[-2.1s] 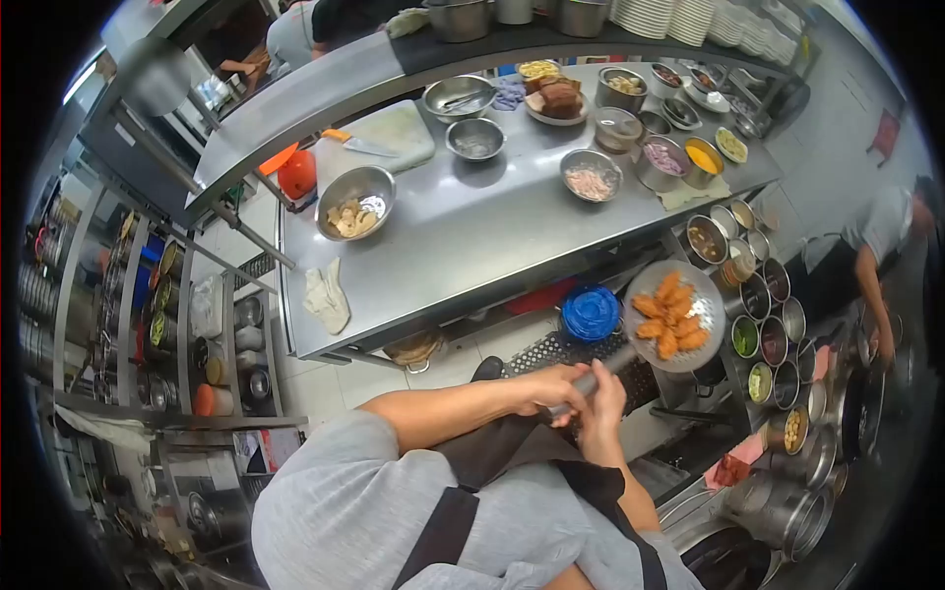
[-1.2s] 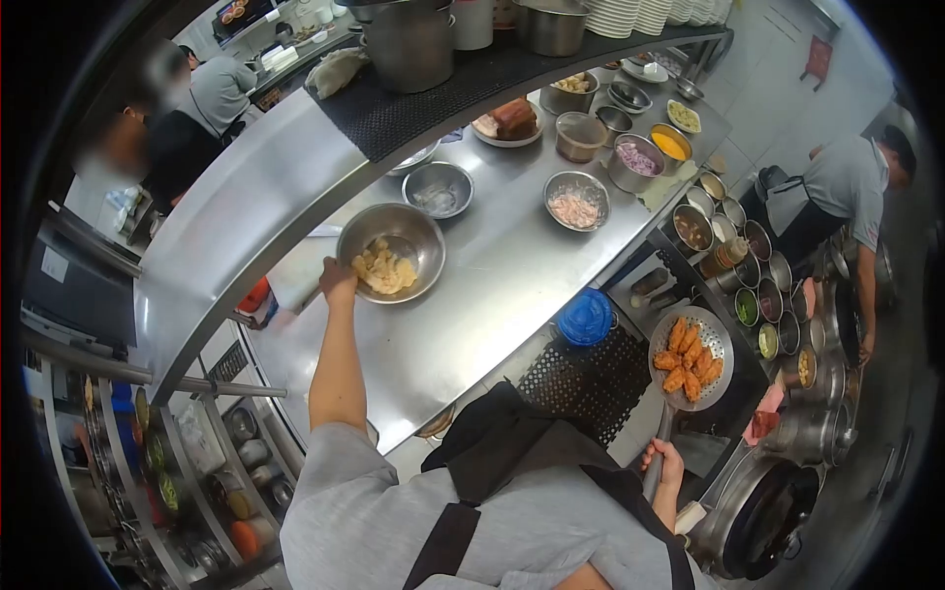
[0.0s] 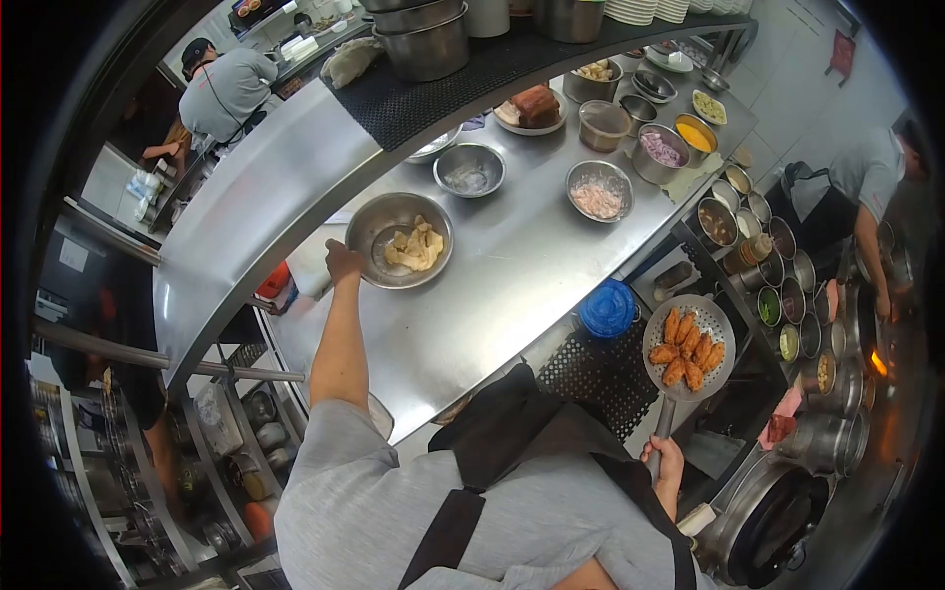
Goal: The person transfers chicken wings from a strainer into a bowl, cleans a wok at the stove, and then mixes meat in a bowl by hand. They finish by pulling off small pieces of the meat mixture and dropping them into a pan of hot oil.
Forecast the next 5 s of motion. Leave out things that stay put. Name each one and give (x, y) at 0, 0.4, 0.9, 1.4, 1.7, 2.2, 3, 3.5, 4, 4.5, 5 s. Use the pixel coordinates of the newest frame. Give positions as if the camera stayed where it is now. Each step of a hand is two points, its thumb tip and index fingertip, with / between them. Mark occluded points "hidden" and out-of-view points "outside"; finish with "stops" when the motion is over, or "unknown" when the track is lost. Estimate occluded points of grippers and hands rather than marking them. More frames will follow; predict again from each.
perforated steel skimmer: (685, 358) (683, 371) (684, 368) (673, 359) (620, 274) (436, 195) (753, 414) (817, 439) (835, 446) (832, 399) (816, 371)
fried chicken wings: (687, 350) (695, 361) (692, 360) (677, 346) (599, 267) (386, 246) (509, 306) hidden hidden hidden hidden
round wire mesh strainer: (399, 240) (403, 245) (416, 177) (440, 144) (398, 206) (387, 245) (512, 301) hidden hidden hidden hidden
pale yellow food pieces: (415, 246) (418, 251) (416, 171) (480, 176) (480, 176) (480, 176) (480, 176) (480, 176) hidden hidden hidden
long steel ladle with wooden grip: hidden hidden hidden hidden hidden hidden hidden (708, 571) (708, 571) (704, 568) (729, 563)
bamboo wok brush: hidden hidden hidden hidden hidden hidden (706, 548) (706, 548) (706, 548) (706, 548) (723, 527)
left hand: (350, 251)/(336, 246) (351, 250)/(347, 258) (371, 174)/(371, 171) (411, 158)/(406, 144) (374, 243)/(374, 241) (360, 272)/(368, 287) (671, 431)/(658, 429) (760, 445)/(761, 438) (804, 428)/(804, 426) (794, 366)/(793, 364) (773, 338)/(772, 337)
right hand: (655, 438)/(654, 438) (651, 446)/(647, 446) (650, 446)/(648, 447) (645, 456)/(643, 453) (627, 399)/(627, 395) (507, 278)/(516, 268) (692, 469)/(690, 467) (757, 471)/(752, 464) (670, 552)/(660, 553) (666, 551)/(663, 557) (708, 535)/(707, 546)

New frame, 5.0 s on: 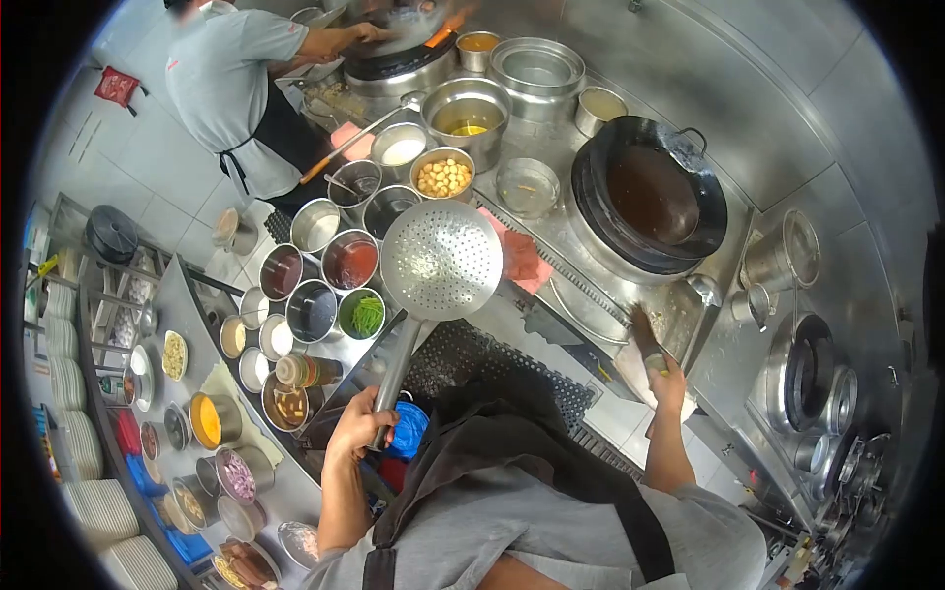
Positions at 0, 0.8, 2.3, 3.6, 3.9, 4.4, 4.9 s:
perforated steel skimmer: (436, 273) (437, 245) (446, 234) (465, 213) (457, 224) (446, 235) (425, 273)
long steel ladle with wooden grip: (694, 317) (694, 317) (694, 317) (599, 77) (545, 71) (555, 85) (565, 190)
bamboo wok brush: (648, 342) (550, 148) (620, 286) (671, 341) stops
left hand: (395, 421)/(394, 405) (423, 388)/(418, 372) (421, 377)/(416, 364) (435, 355)/(433, 341) (441, 367)/(434, 354) (428, 386)/(423, 373) (401, 429)/(398, 414)
right hand: (655, 370)/(669, 355) (555, 158)/(562, 156) (626, 328)/(640, 307) (625, 129)/(625, 119) (552, 88)/(552, 92) (574, 102)/(572, 105) (593, 229)/(588, 227)

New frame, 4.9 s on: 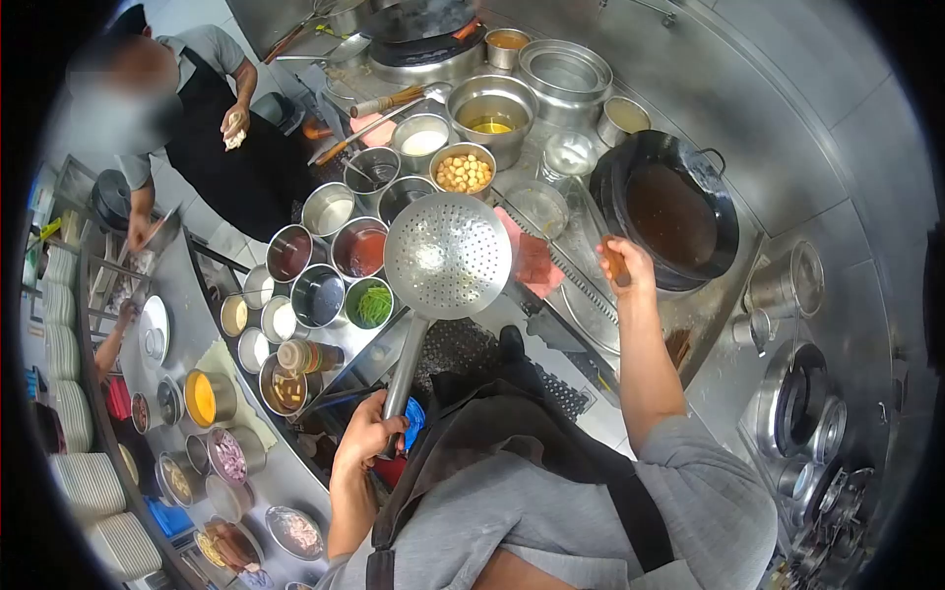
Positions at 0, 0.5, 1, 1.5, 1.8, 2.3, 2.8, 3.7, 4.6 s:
perforated steel skimmer: (443, 270) (440, 282) (435, 270) (453, 283) (439, 280) (454, 271) (477, 262) (459, 265) (553, 174)
long steel ladle with wooden grip: (586, 199) (582, 218) (593, 270) (587, 223) (586, 211) (567, 215) (648, 351) (690, 352) (690, 352)
bamboo wok brush: (678, 348) (678, 348) (678, 348) (678, 348) (678, 348) (678, 348) (678, 348) (675, 353) (617, 294)
left hand: (406, 425)/(404, 409) (401, 434)/(399, 416) (398, 421)/(396, 405) (407, 429)/(406, 414) (402, 430)/(403, 406) (412, 416)/(410, 399) (416, 396)/(416, 383) (405, 406)/(403, 393) (491, 291)/(486, 279)
right hand: (612, 242)/(606, 239) (593, 294)/(603, 269) (594, 365)/(607, 336) (581, 298)/(595, 272) (587, 273)/(599, 248) (589, 295)/(593, 265) (646, 471)/(660, 443) (650, 376)/(669, 373) (640, 323)/(636, 302)

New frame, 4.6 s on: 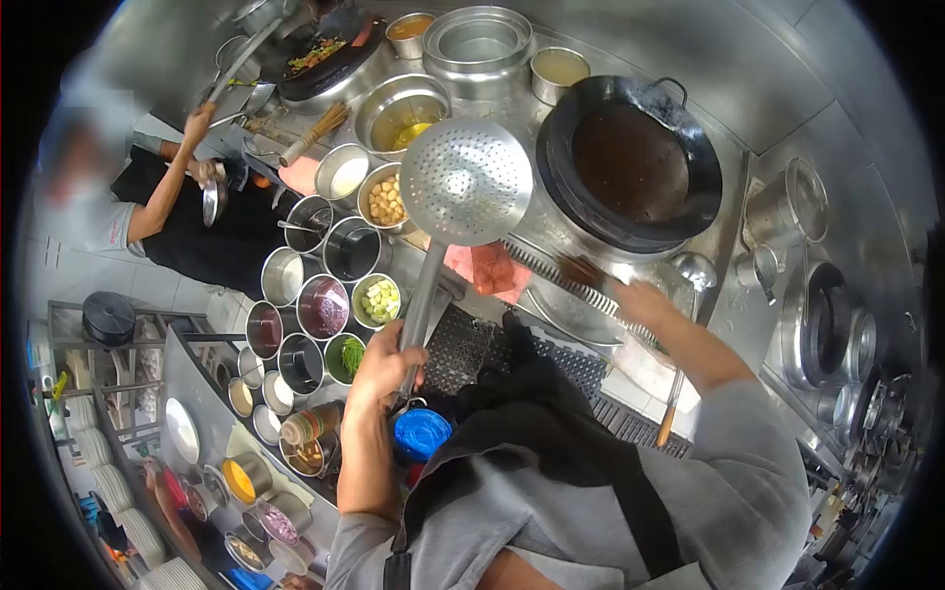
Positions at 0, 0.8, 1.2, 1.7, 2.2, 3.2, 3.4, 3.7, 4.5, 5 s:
perforated steel skimmer: (461, 196) (397, 273) (401, 270) (496, 162) (492, 199) (466, 182) (451, 187) (437, 205) (422, 225) (401, 244)
long steel ladle with wooden grip: (685, 332) (685, 332) (685, 332) (685, 332) (691, 327) (605, 81) (519, 45) (491, 58) (545, 190) (526, 177)
bamboo wok brush: (594, 279) (666, 336) stops
left hand: (426, 355)/(421, 339) (398, 448)/(392, 428) (409, 445)/(401, 422) (458, 258)/(461, 257) (457, 283)/(459, 283) (438, 298)/(428, 278) (427, 314)/(411, 290) (427, 341)/(407, 318) (413, 379)/(407, 360) (406, 394)/(395, 370)
right hand: (622, 312)/(614, 288) (612, 306)/(613, 300) (495, 220)/(503, 221) (612, 361)/(616, 361) (681, 395)/(689, 388) (622, 164)/(624, 140) (535, 84)/(537, 78) (489, 68)/(488, 74) (563, 259)/(568, 238) (540, 234)/(544, 214)

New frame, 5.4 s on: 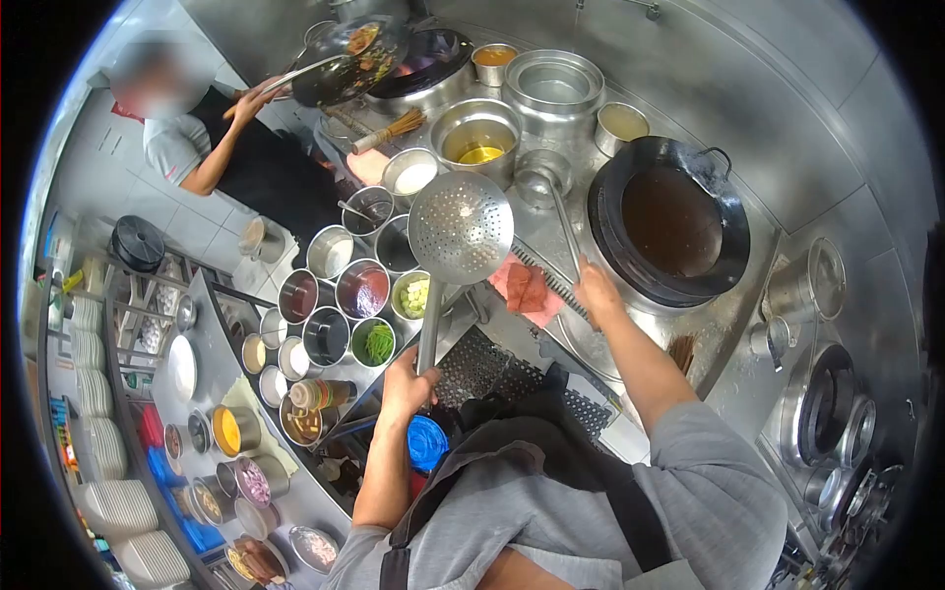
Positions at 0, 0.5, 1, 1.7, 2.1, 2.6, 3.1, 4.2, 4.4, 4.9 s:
perforated steel skimmer: (456, 240) (459, 249) (463, 235) (536, 219) (541, 212) stops
long steel ladle with wooden grip: (563, 220) (580, 211) (563, 246) (623, 133) (586, 91) (574, 99) (632, 95) (728, 371) (707, 384) (699, 379)
left hand: (436, 374)/(429, 351) (432, 380)/(426, 357) (435, 366)/(432, 346) (489, 289)/(490, 290) (432, 352)/(439, 360) (435, 467)/(438, 472) (418, 391)/(416, 386) (428, 399)/(430, 393) (428, 440)/(430, 442) (463, 481)/(464, 477)
right hand: (580, 283)/(585, 259) (584, 267)/(590, 248) (584, 319)/(588, 288) (634, 199)/(644, 171) (591, 113)/(593, 112) (582, 100)/(580, 103) (651, 103)/(649, 105) (708, 429)/(722, 410) (673, 455)/(690, 435) (624, 424)/(622, 418)

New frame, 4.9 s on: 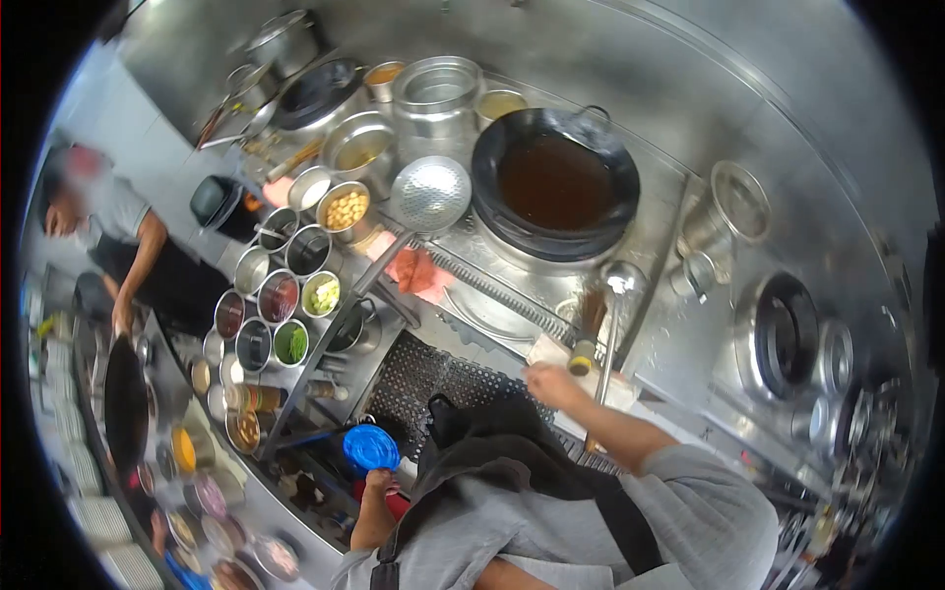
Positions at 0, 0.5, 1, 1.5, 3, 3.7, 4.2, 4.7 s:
small steel meat bowl: (276, 558) (276, 558) (276, 558) (277, 555) outside outside outside outside
pink raw meat mixture: (281, 558) (281, 558) (281, 558) (282, 556) outside outside outside outside
left hand: (400, 473)/(402, 469) (460, 556)/(456, 555) (436, 581)/(429, 575) (309, 575)/(296, 570) outside outside outside outside
right hand: (530, 383)/(527, 378) (539, 393)/(546, 367) (524, 394)/(525, 382) (504, 482)/(495, 470) (526, 494)/(518, 483) outside outside outside

